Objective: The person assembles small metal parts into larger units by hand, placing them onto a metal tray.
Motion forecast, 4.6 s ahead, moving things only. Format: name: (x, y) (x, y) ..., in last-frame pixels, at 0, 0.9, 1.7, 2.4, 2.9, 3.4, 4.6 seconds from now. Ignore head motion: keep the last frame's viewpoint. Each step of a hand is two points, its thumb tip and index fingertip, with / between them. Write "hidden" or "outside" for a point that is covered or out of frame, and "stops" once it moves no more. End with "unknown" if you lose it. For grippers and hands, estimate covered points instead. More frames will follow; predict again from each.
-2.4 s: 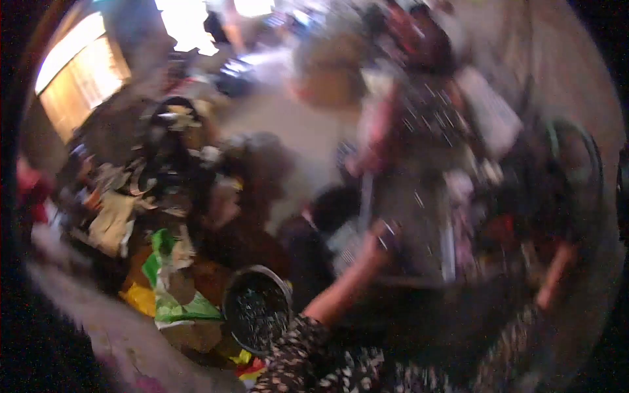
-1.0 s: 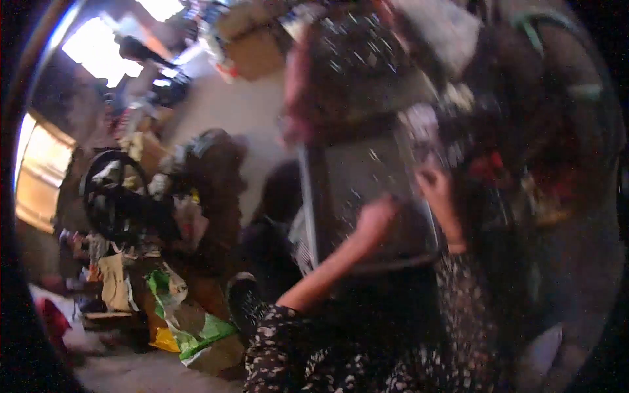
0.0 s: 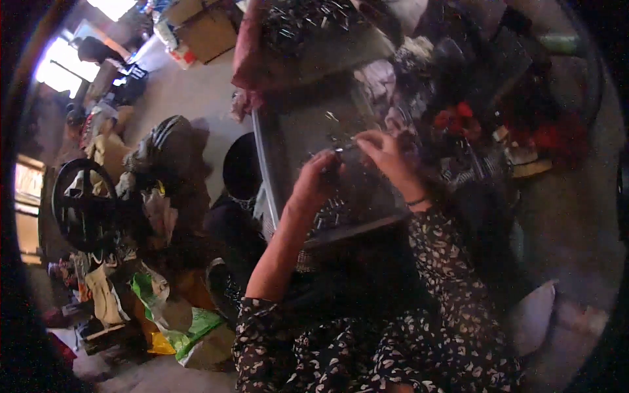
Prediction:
green and black press handwheel with red cloth: (560, 54) (560, 54) (560, 54) (560, 54) (545, 71) hidden (541, 42)
handful of small shiny metal parts: (332, 165) (338, 172) (345, 170) (382, 145) (377, 121) (405, 120) (319, 175)
thin metal pin: (352, 140) (354, 149) (355, 160) hidden hidden hidden hidden
left hand: (333, 158)/(338, 157) (343, 162)/(344, 164) (347, 165)/(349, 167) (391, 144)/(391, 150) (386, 119)/(388, 119) (396, 116)/(392, 119) (310, 163)/(320, 161)
right hand: (361, 142)/(357, 140) (361, 144)/(358, 146) (356, 156)/(355, 154) (560, 137)/(583, 145) (559, 97)/(581, 103) unknown

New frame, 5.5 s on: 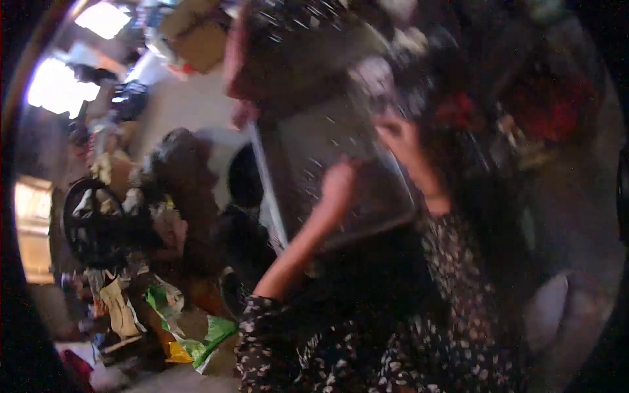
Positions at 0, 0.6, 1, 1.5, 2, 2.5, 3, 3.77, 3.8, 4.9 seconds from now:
handful of small shiny metal parts: (352, 171) (347, 169) (351, 177) (340, 177) (348, 177) (344, 173) (342, 174) (343, 175) (343, 174) (340, 181)
thin metal pin: hidden (358, 148) (366, 160) (350, 161) (359, 159) (355, 159) (357, 158) (353, 161) (353, 161) hidden
left hand: (356, 174)/(357, 165) (351, 161)/(354, 159) (349, 173)/(349, 168) (340, 168)/(341, 164) (343, 172)/(347, 169) (343, 168)/(348, 168) (349, 168)/(351, 166) (351, 166)/(352, 169) (351, 166)/(351, 169) (348, 179)/(349, 178)
right hand: (379, 128)/(378, 122) (369, 147)/(366, 143) (367, 157)/(365, 154) (356, 154)/(355, 155) (361, 155)/(361, 153) (359, 154)/(358, 154) (361, 149)/(359, 151) (357, 153)/(357, 154) (357, 153)/(357, 154) (360, 165)/(360, 156)

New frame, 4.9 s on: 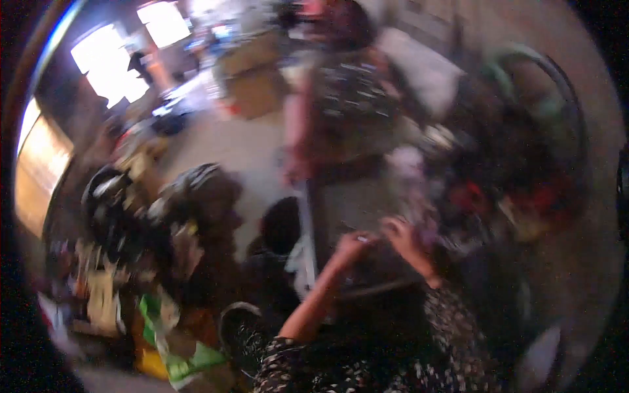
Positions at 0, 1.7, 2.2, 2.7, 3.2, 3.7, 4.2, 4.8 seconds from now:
rectangular metal tray: (362, 228) (362, 228) (362, 228) (362, 228) (360, 230) (341, 231) (362, 227) (350, 223)
green and black press handwheel with red cloth: (543, 125) hidden (559, 148) (523, 119) stops
handful of small shiny metal parts: (365, 241) (420, 184) (427, 177) (403, 190) hidden hidden hidden hidden
left hand: (372, 239)/(372, 239) (428, 184)/(425, 180) (435, 173)/(437, 175) (403, 179)/(407, 181) (317, 202)/(323, 199) (314, 223)/(311, 223) (340, 223)/(340, 218) (345, 217)/(347, 214)

